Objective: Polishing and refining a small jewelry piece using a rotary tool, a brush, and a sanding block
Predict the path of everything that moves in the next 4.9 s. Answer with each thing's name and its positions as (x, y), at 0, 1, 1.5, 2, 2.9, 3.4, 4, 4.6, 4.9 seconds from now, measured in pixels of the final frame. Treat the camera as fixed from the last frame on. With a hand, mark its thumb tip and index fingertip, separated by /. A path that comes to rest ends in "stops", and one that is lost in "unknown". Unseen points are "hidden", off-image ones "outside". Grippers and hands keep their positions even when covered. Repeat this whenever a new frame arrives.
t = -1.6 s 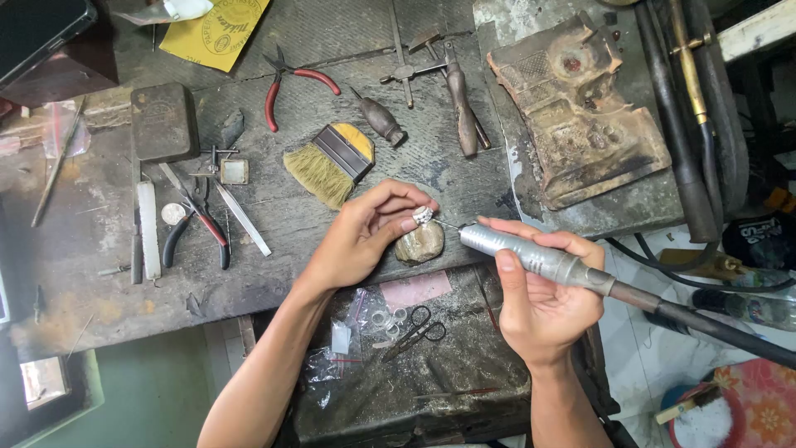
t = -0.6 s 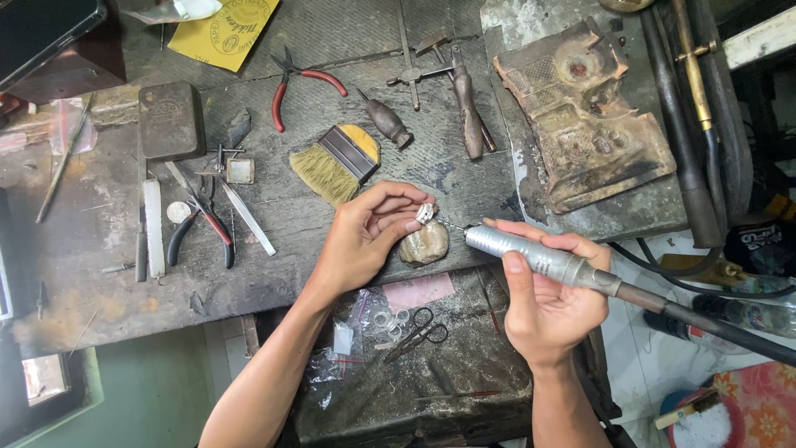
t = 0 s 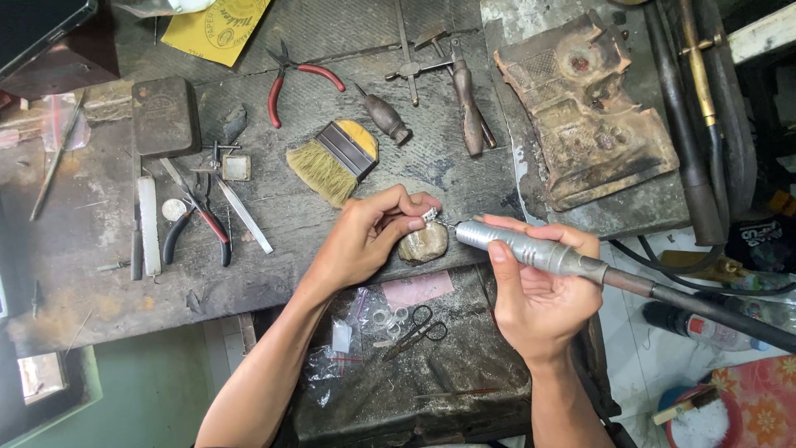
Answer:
silver rotary tool handpiece: (529, 250) (546, 258) (544, 259) (531, 259) (524, 252) (522, 253) (521, 251) (547, 260) (544, 259)
left hand: (422, 218)/(406, 226) (421, 217)/(408, 225) (419, 216)/(419, 218) (422, 223)/(413, 228) (421, 220)/(406, 228) (420, 220)/(409, 229) (423, 220)/(410, 230) (420, 226)/(417, 203) (418, 226)/(410, 206)
right hand: (495, 248)/(532, 236) (500, 247)/(531, 231) (507, 252)/(541, 241) (494, 251)/(528, 241) (481, 246)/(512, 232) (476, 246)/(501, 233) (475, 244)/(500, 228) (508, 252)/(544, 239) (505, 252)/(541, 240)

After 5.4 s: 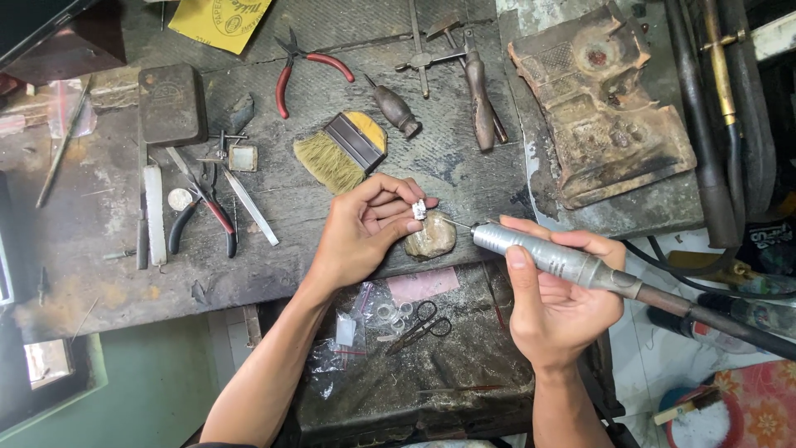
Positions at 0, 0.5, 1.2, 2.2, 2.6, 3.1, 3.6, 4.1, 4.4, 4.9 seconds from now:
small silver ring: (419, 209) (417, 210) (418, 210) (435, 213) stops
silver rotary tool handpiece: (551, 259) (551, 257) (553, 253) (532, 248) (524, 244) (531, 242) (535, 259) (558, 268) (540, 269) (519, 264)
left hand: (421, 223)/(409, 205) (421, 224)/(408, 206) (423, 227)/(407, 207) (428, 216)/(414, 226) (423, 214)/(410, 224) (426, 215)/(411, 223) (428, 215)/(417, 224) (431, 214)/(440, 197) (430, 219)/(424, 220) (429, 217)/(417, 225)
right hand: (515, 250)/(557, 240) (515, 250)/(562, 240) (526, 251)/(574, 247) (500, 243)/(537, 231) (481, 238)/(515, 222) (484, 235)/(512, 220) (490, 245)/(520, 232) (520, 257)/(558, 247) (504, 262)/(539, 251) (482, 253)/(515, 250)

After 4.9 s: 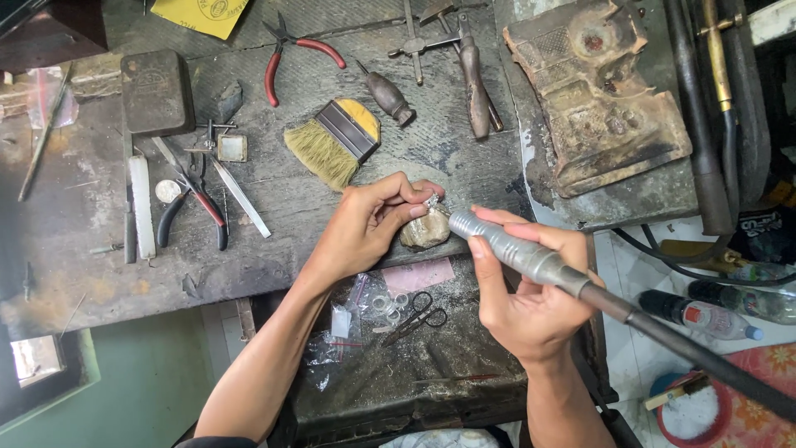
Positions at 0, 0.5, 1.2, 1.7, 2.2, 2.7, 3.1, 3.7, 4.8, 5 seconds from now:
small silver ring: (432, 200) (432, 203) (431, 202) (431, 201) (431, 202) (433, 203) (433, 201) (420, 198) (414, 200) (414, 200)
silver rotary tool handpiece: (514, 251) (512, 247) (515, 242) (518, 241) (532, 248) (519, 238) (517, 236) (556, 251) (544, 252) (544, 252)
left hand: (423, 206)/(411, 214) (421, 205)/(405, 217) (421, 207)/(407, 216) (416, 206)/(407, 216) (425, 207)/(410, 215) (425, 207)/(415, 214) (427, 208)/(410, 218) (422, 217)/(422, 179) (421, 215)/(411, 184) (422, 215)/(410, 184)
right hand: (477, 241)/(510, 237) (470, 232)/(503, 230) (468, 232)/(502, 223) (468, 232)/(500, 218) (485, 235)/(528, 230) (466, 230)/(504, 215) (463, 231)/(496, 217) (512, 242)/(551, 232) (500, 243)/(537, 233) (503, 243)/(539, 233)

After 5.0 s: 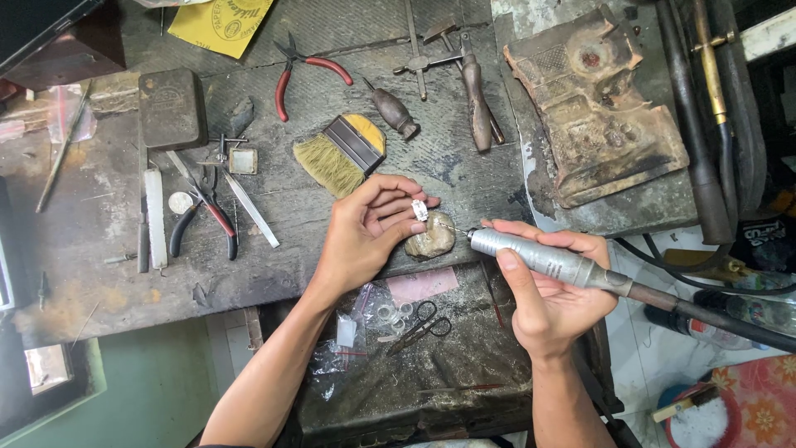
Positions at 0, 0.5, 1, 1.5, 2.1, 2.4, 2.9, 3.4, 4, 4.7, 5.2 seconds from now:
small silver ring: (419, 210) (420, 208) (420, 205) (419, 205) (419, 209) (421, 213) (407, 194) (408, 196) (431, 210) stops
silver rotary tool handpiece: (547, 260) (546, 258) (543, 256) (541, 254) (550, 251) (550, 252) (551, 251) (552, 249) (539, 255) (531, 254) (530, 253)
left hand: (427, 225)/(416, 195) (424, 221)/(419, 194) (421, 219)/(418, 196) (420, 220)/(417, 197) (421, 223)/(416, 204) (423, 224)/(417, 206) (400, 202)/(405, 183) (400, 199)/(409, 184) (421, 218)/(421, 218) (424, 218)/(419, 220) (425, 214)/(411, 221)
right hand: (506, 251)/(541, 242) (505, 250)/(540, 241) (503, 248)/(540, 239) (503, 247)/(540, 235) (516, 242)/(563, 222) (513, 243)/(561, 223) (517, 246)/(563, 224) (519, 241)/(568, 220) (512, 255)/(547, 238) (499, 250)/(534, 239) (500, 250)/(538, 238)

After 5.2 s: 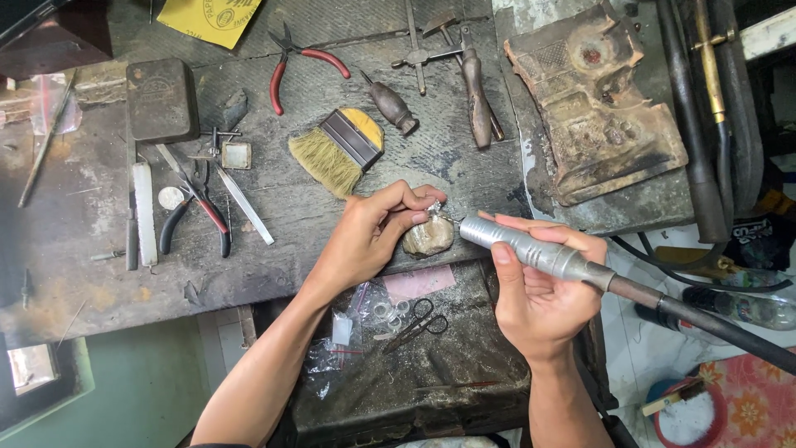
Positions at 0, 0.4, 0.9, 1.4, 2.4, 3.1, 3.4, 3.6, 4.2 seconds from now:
silver rotary tool handpiece: (532, 251) (530, 248) (526, 252) (525, 252) (545, 257) (543, 252) (540, 255) (536, 256) (518, 266)
left hand: (424, 210)/(410, 218) (421, 209)/(415, 219) (424, 211)/(415, 218) (424, 213)/(415, 220) (425, 220)/(419, 198) (426, 222)/(424, 202) (426, 216)/(422, 222) (427, 214)/(415, 221) (426, 214)/(415, 221)
right hand: (502, 248)/(540, 236) (487, 242)/(523, 230) (482, 243)/(518, 231) (482, 242)/(518, 231) (504, 247)/(544, 240) (508, 253)/(547, 238) (508, 251)/(546, 241) (503, 254)/(543, 244) (479, 250)/(517, 251)

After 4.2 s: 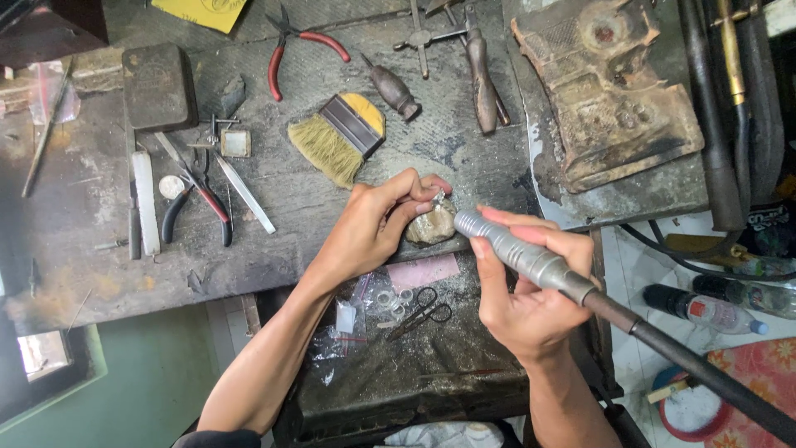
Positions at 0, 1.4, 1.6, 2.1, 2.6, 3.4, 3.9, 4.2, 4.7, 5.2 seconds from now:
small silver ring: (439, 198) (425, 196) (425, 196) (424, 195) (422, 194) (421, 192) (422, 195) (422, 196) (422, 196) (405, 230)
silver rotary tool handpiece: (521, 255) (549, 253) (549, 254) (555, 253) (555, 253) (558, 253) (560, 253) (563, 254) (571, 266) (575, 290)
left hand: (427, 201)/(416, 209) (426, 208)/(433, 190) (425, 207)/(432, 189) (425, 208)/(430, 187) (425, 209)/(425, 189) (426, 207)/(427, 183) (424, 211)/(426, 188) (425, 212)/(425, 189) (424, 213)/(426, 187) (407, 244)/(398, 201)
right hand: (481, 238)/(520, 239) (511, 243)/(549, 234) (512, 242)/(552, 235) (519, 241)/(555, 234) (519, 242)/(558, 234) (523, 242)/(563, 235) (525, 242)/(564, 234) (528, 243)/(567, 235) (534, 255)/(580, 247) (542, 280)/(582, 274)

